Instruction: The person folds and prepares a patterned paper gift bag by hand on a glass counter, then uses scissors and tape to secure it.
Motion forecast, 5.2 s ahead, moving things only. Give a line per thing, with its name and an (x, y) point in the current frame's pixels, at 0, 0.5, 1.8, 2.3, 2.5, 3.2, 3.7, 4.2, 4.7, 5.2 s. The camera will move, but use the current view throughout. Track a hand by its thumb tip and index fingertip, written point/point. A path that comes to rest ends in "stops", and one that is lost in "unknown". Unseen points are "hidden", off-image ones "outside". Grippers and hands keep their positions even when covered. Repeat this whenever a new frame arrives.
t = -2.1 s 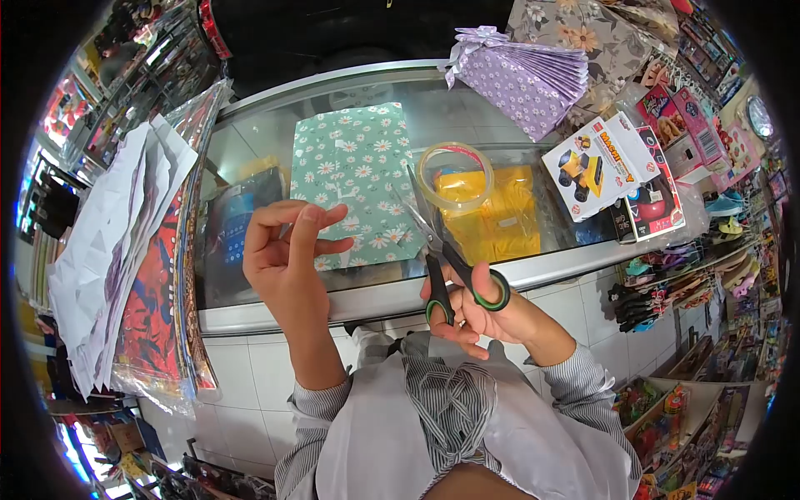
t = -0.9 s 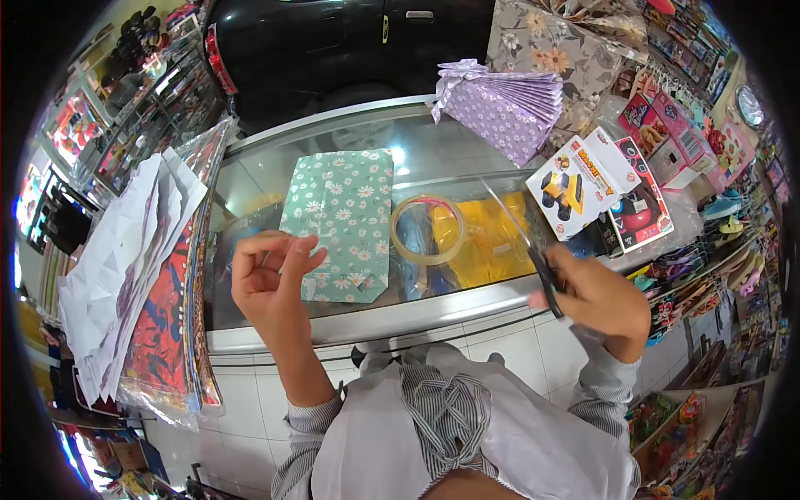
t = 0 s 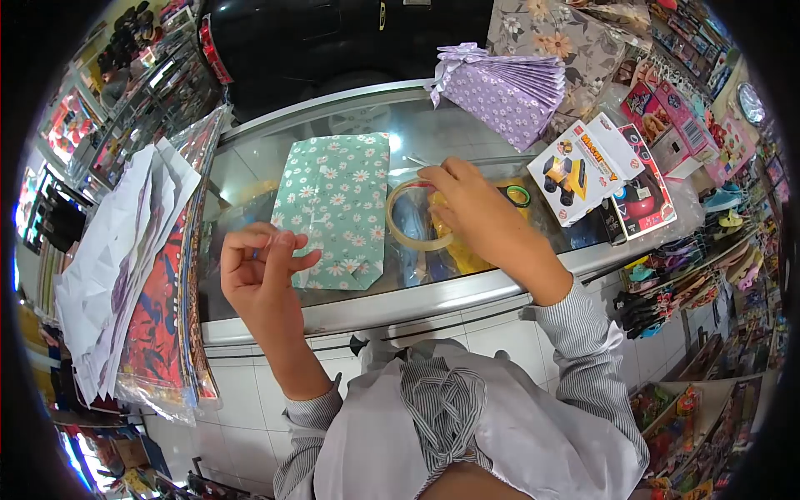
roll of clear tape: (421, 215) (430, 217) (460, 165) stops
strip of clear tape: (309, 240) (286, 259) (309, 273) (295, 266) (308, 265) (313, 263) (314, 264) (311, 263) (317, 263) (317, 263)
left hand: (284, 233)/(268, 236) (249, 254)/(237, 263) (239, 272)/(238, 273) (240, 265)/(233, 267) (258, 270)/(248, 274) (273, 264)/(260, 271) (276, 265)/(264, 271) (267, 263)/(256, 251) (319, 315)/(296, 264) (321, 320)/(298, 262)
right hand: (440, 208)/(426, 179) (461, 207)/(423, 181) (381, 278)/(361, 267) (356, 268)/(349, 263) (363, 270)/(366, 270) (358, 268)/(373, 271) (356, 271)/(371, 270) (361, 271)/(377, 266) (329, 297)/(325, 269) (381, 291)/(370, 267)

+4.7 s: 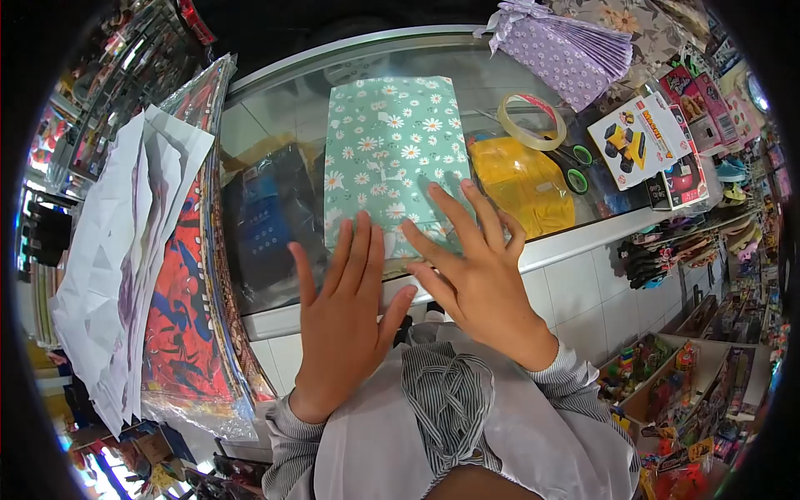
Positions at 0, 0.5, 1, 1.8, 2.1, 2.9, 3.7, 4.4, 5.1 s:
left hand: (407, 290)/(372, 232) (408, 294)/(374, 229) (399, 298)/(333, 223) (374, 282)/(331, 238) (333, 265)/(287, 230) (463, 313)/(446, 250) (446, 307)/(446, 267) (437, 302)/(451, 264) (431, 299)/(450, 261)
right hand: (421, 268)/(410, 235) (477, 257)/(459, 230) (465, 262)/(457, 221) (444, 276)/(441, 241) (456, 272)/(446, 237) (495, 233)/(472, 228) (470, 247)/(456, 243) (460, 242)/(444, 238) (461, 235)/(459, 231)

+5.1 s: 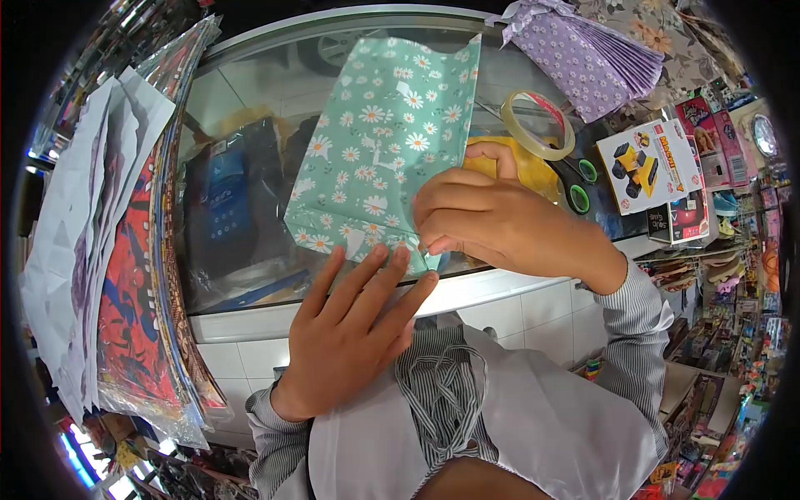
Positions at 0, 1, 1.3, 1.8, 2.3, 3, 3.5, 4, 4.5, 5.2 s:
green daisy-patterned paper bag: (388, 147) (385, 146) (386, 149) (387, 149) (360, 147) (317, 161) (315, 163) (319, 162) (313, 172) (316, 173)
left hand: (400, 317)/(426, 278) (399, 315)/(425, 270) (398, 316)/(425, 269) (401, 314)/(423, 271) (413, 325)/(406, 263) (395, 326)/(385, 243) unknown
right hand: (443, 250)/(442, 245) (443, 254)/(431, 237) (454, 237)/(432, 214) (457, 303)/(429, 237) (449, 286)/(420, 206) (420, 215)/(384, 179) (412, 163)/(378, 136) (406, 89)/(379, 74) (400, 87)/(362, 34) (261, 234)/(224, 211)

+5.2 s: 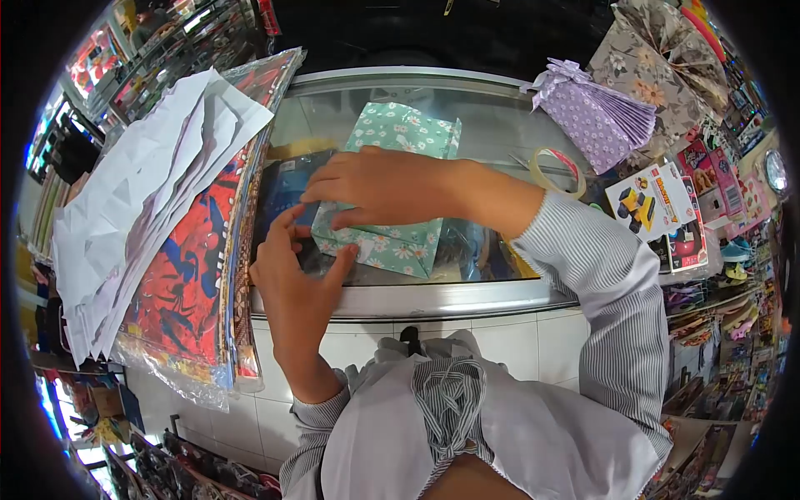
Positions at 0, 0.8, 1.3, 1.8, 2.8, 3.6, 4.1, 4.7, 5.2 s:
left hand: (353, 251)/(306, 213) (325, 245)/(299, 198) (354, 263)/(320, 218) (349, 263)/(320, 221) (338, 273)/(334, 256) (392, 309)/(344, 237) (390, 304)/(346, 240) (389, 303)/(345, 241) (392, 296)/(347, 225)
right hand: (341, 226)/(313, 203) (345, 231)/(334, 225) (355, 238)/(346, 233) (371, 252)/(353, 237) (371, 257)/(350, 243) (365, 246)/(343, 215) (388, 187)/(367, 158) (354, 205)/(352, 180) (360, 216)/(349, 197)

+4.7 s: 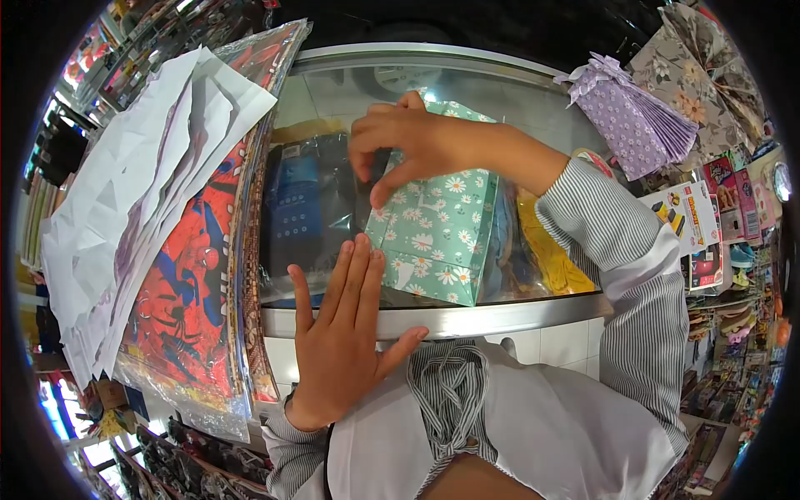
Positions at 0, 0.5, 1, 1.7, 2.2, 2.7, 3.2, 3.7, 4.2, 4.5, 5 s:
green daisy-patterned paper bag: (434, 200) (432, 192) (427, 188) (430, 181) (432, 180) (428, 177) (429, 174) (428, 172) (427, 176) stops
left hand: (421, 326)/(370, 258) (424, 319)/(373, 241) (420, 320)/(375, 241) (440, 302)/(379, 209) (440, 301)/(384, 207) (437, 301)/(383, 208) (436, 304)/(384, 210) (435, 275)/(381, 191) unknown
right hand: (379, 212)/(375, 181) (392, 232)/(375, 205) (414, 220)/(372, 179) (421, 207)/(392, 165) (427, 202)/(390, 166) (422, 182)/(381, 161) (404, 132)/(380, 130) (398, 128)/(377, 128) (424, 181)/(383, 163) (403, 126)/(372, 117) (413, 92)/(391, 57)

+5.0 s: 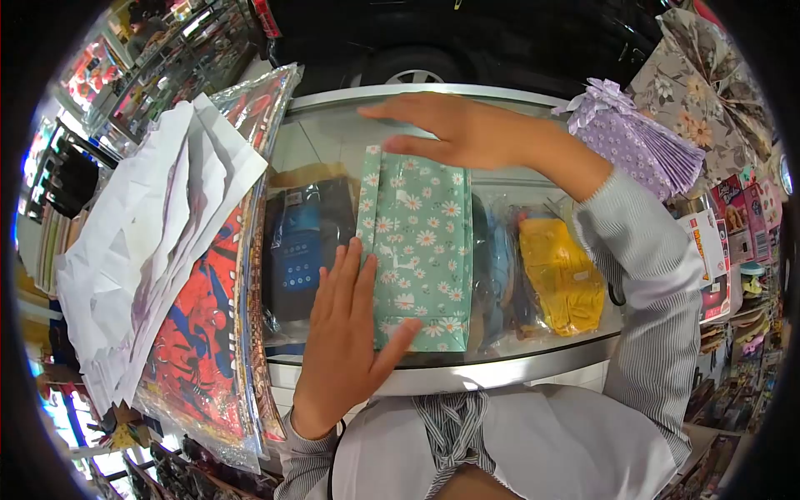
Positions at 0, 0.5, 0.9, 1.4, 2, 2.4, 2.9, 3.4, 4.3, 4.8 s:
green daisy-patterned paper bag: (414, 247) (415, 246) (566, 341) (576, 441) (571, 452) (575, 451) (576, 432) (576, 433) (563, 465) (568, 464)
left hand: (404, 319)/(368, 259) (338, 292)/(317, 254) (430, 346)/(423, 312) (552, 447)/(561, 424) (525, 447)/(534, 427) (524, 445)/(539, 425) (537, 428)/(545, 398) (529, 431)/(530, 393) (517, 484)/(546, 442) (559, 463)/(564, 430)
right hand: (396, 155)/(374, 113) (472, 224)/(473, 136) (641, 328)/(710, 278) (623, 411)/(645, 395) (602, 454)/(609, 449) (606, 455)/(606, 445) (603, 449)/(614, 419) (599, 456)/(614, 423) (585, 460)/(566, 451) (579, 464)/(562, 450)

